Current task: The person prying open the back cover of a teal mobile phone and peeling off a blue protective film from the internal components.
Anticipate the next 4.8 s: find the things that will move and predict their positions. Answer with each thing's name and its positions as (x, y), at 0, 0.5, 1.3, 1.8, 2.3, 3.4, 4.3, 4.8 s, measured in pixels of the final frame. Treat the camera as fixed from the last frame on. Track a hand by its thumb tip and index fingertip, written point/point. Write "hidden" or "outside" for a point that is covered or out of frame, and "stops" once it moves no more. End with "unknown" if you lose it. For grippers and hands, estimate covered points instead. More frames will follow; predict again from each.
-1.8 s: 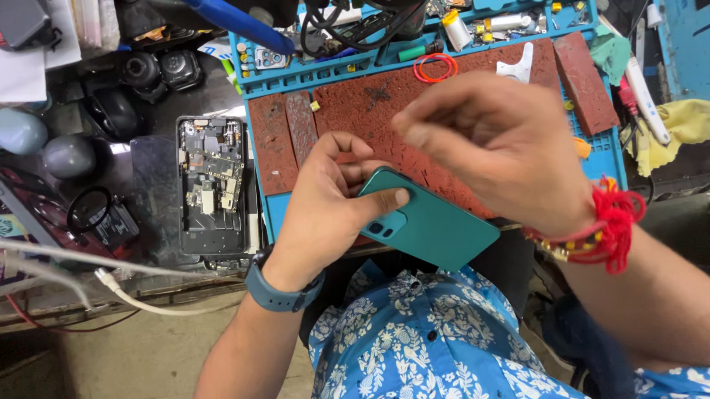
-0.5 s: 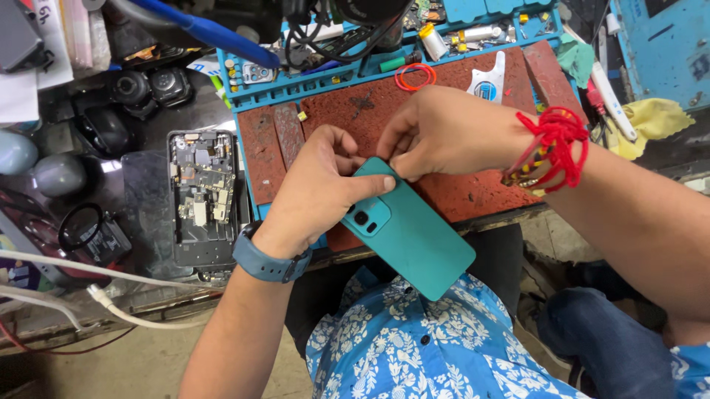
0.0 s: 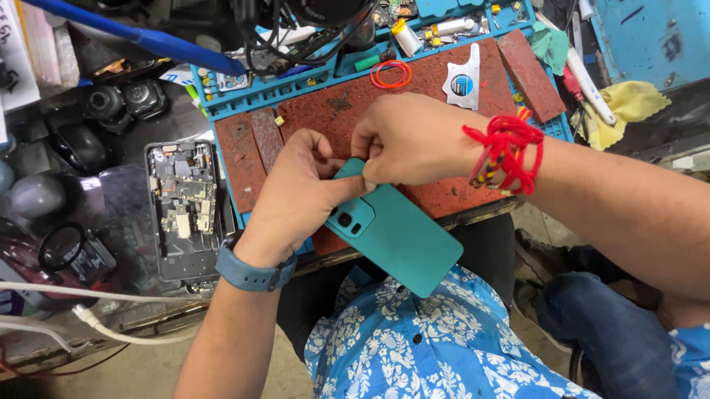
teal mobile phone: (394, 229) (395, 231) (391, 233) (392, 233) (399, 219) (396, 217) (394, 308) (406, 317)
orange utility knife: (485, 136) (485, 136) (485, 136) (485, 136) (485, 136) (485, 136) (471, 135) (510, 245)
left hand: (367, 182)/(330, 155) (372, 184)/(334, 159) (370, 189)/(333, 164) (370, 189)/(333, 165) (375, 178)/(341, 158) (352, 191)/(310, 174) (364, 267)/(346, 239) (414, 287)/(421, 262)
right hand: (374, 178)/(374, 168) (381, 163)/(368, 162) (384, 167)/(375, 168) (439, 166)/(429, 164) (695, 283)/(699, 271) outside (450, 148)/(454, 120) (483, 246)/(464, 221)

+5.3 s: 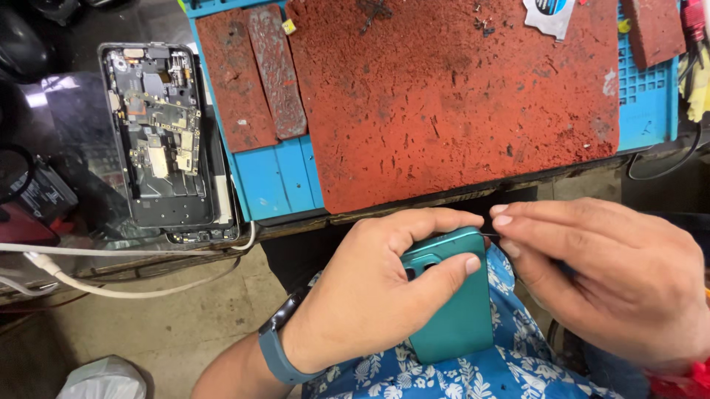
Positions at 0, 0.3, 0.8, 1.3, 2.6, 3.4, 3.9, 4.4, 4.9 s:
teal mobile phone: (455, 301) (455, 306) (457, 310) (464, 313) (464, 318) (462, 319) (473, 320) (471, 330) (471, 331)
orange utility knife: (491, 235) (498, 244) (512, 245) (528, 246) hidden (500, 251) (503, 261) hidden hidden
left hand: (470, 265)/(476, 223) (475, 269)/(479, 228) (481, 270)/(491, 230) (483, 274)/(495, 233) (482, 273)/(497, 238) (483, 278)/(495, 242) (491, 293)/(500, 252) (492, 296)/(495, 252) (496, 298)/(502, 258)
right hand: (509, 243)/(508, 216) (514, 253)/(512, 224) (519, 254)/(517, 224) (536, 251)/(528, 228) (527, 256)/(519, 226) (541, 268)/(512, 245) (554, 289)/(516, 252) (538, 281)/(515, 245) (541, 285)/(520, 251)

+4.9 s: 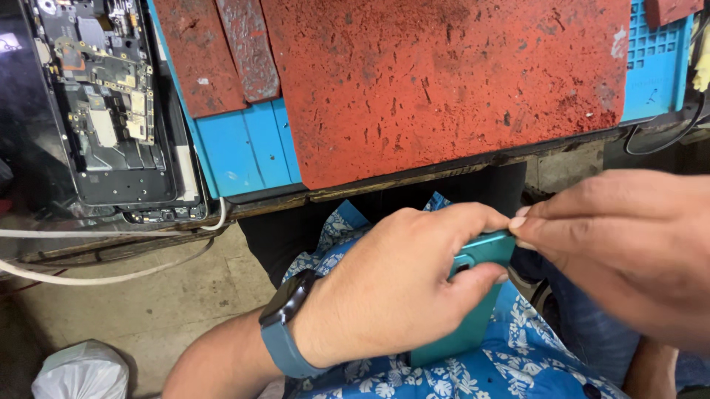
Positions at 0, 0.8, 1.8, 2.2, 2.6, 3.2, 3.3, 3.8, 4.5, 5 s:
teal mobile phone: (474, 313) (487, 310) (486, 311) (482, 288) (473, 308) (483, 279) (471, 242) (443, 200) stops
left hand: (502, 278)/(509, 236) (503, 286)/(507, 239) (505, 292)/(518, 187) (505, 304)/(514, 204) (467, 310)/(481, 254) (365, 397)/(345, 396) (382, 387)/(369, 395) (434, 325)/(456, 341) (434, 334)/(461, 336) (435, 326)/(458, 332)
right hand: (546, 263)/(526, 227) (560, 280)/(530, 234) (546, 273)/(538, 243) (554, 275)/(551, 250) (550, 167)/(550, 138) (590, 126)/(645, 129) (577, 187)/(663, 193) (503, 340)/(556, 327) (519, 343)/(539, 325) (471, 339)/(526, 331)

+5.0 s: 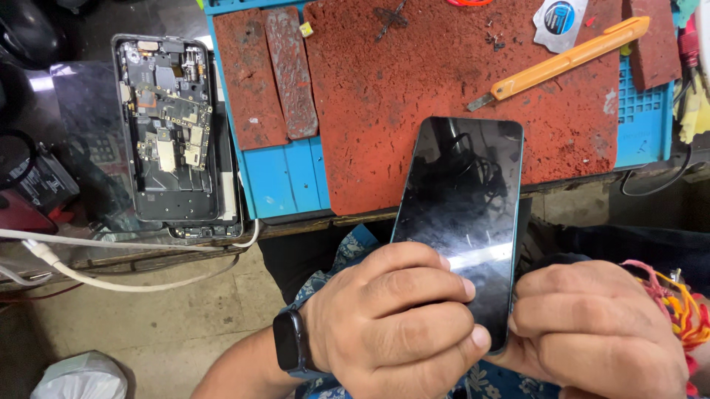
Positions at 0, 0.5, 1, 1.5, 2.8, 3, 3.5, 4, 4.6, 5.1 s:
teal mobile phone: (463, 222) (461, 226) (456, 231) (463, 241) (442, 225) (437, 223) (444, 261) (458, 339) (479, 356) (495, 378)
left hand: (458, 334)/(481, 338) (456, 338)/(472, 335) (443, 349)/(456, 341) (450, 353)/(458, 348) (380, 330)/(383, 305) (366, 311)/(359, 293) (401, 370)/(367, 243) outside/(420, 264) outside/(439, 279) outside/(466, 305)
right hand: (487, 353)/(539, 345) (487, 278)/(571, 274) (504, 210)/(554, 232) (509, 284)/(532, 277) (485, 170)/(570, 175) (482, 176)/(576, 174) (515, 234)/(631, 237) outside/(614, 368) (590, 390)/(612, 373) (559, 366)/(579, 337)

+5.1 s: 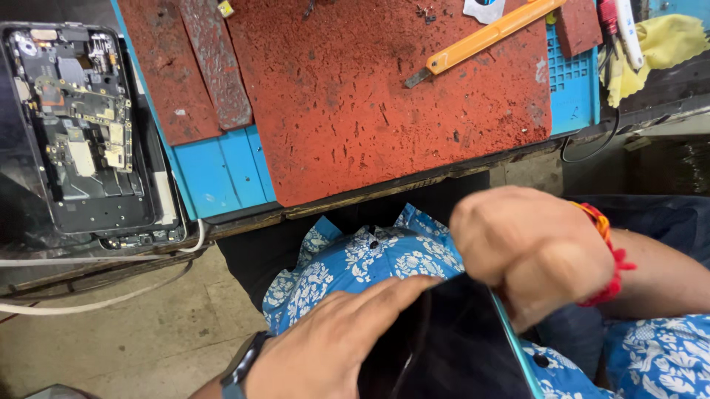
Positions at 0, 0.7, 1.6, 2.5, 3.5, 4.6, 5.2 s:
teal mobile phone: (449, 346) (371, 301) (368, 306) (353, 296) (356, 296) (359, 299) (365, 299)
orange utility knife: (491, 35) (491, 35) (510, 199) hidden (451, 238) (445, 238) (444, 251)
left hand: (396, 395)/(420, 278) (306, 284)/(420, 234) (321, 267)/(413, 229) (301, 265)/(386, 221) (312, 283)/(382, 228) (321, 287)/(382, 230) (323, 284)/(390, 233)
right hand: (504, 323)/(521, 292) (472, 240)/(492, 187) (479, 199)/(459, 169) (469, 249)/(437, 218) (445, 257)/(431, 236) (442, 264)/(422, 231) (464, 262)/(430, 225)

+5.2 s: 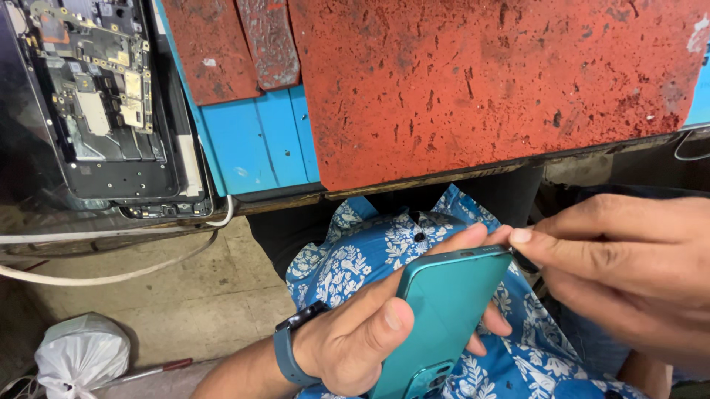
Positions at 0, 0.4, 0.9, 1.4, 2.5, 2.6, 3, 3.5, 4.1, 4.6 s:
teal mobile phone: (442, 321) (438, 316) (437, 318) (441, 321) (446, 325) (443, 322) (447, 321) (451, 322) (458, 328) (456, 328)
orange utility knife: (521, 255) (533, 244) (525, 242) (521, 262) hidden hidden (542, 261) (539, 254) (550, 263) (560, 271)
left hand: (397, 305)/(469, 233) (394, 309)/(462, 229) (394, 305)/(460, 228) (398, 306)/(470, 235) (402, 312)/(475, 243) (398, 312)/(473, 237) (404, 317)/(472, 237) (412, 322)/(469, 235) (416, 325)/(479, 247) (414, 324)/(484, 245)
right hand: (552, 275)/(519, 227) (529, 279)/(519, 247) (521, 285)/(504, 243) (543, 270)/(507, 233) (554, 269)/(516, 240) (547, 285)/(518, 247) (550, 313)/(526, 262) (543, 304)/(519, 251) (554, 276)/(512, 248) (541, 303)/(527, 266)

